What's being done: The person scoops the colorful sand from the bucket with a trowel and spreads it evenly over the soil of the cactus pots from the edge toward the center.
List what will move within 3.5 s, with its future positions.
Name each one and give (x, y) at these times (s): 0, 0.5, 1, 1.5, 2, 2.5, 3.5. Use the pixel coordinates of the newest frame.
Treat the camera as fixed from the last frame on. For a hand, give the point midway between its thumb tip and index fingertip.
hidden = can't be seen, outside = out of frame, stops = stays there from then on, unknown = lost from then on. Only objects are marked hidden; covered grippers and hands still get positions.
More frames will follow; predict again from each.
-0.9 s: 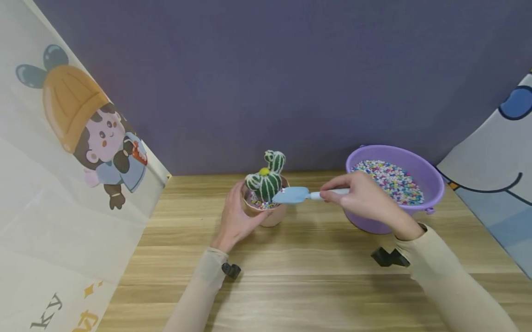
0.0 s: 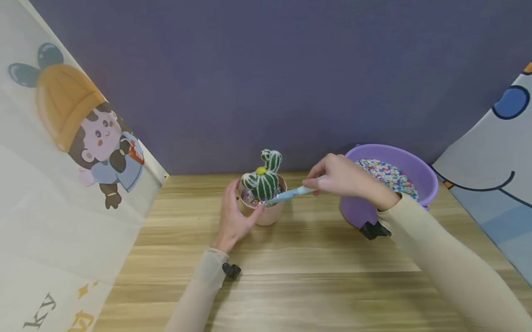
light blue trowel: (293, 193) (288, 190) (298, 191) (325, 182) (355, 174) (379, 168) hidden
left hand: (254, 192) (254, 192) (252, 192) (254, 190) (269, 189) (302, 193) unknown
right hand: (308, 188) (307, 181) (320, 188) (351, 182) (385, 176) (409, 171) unknown

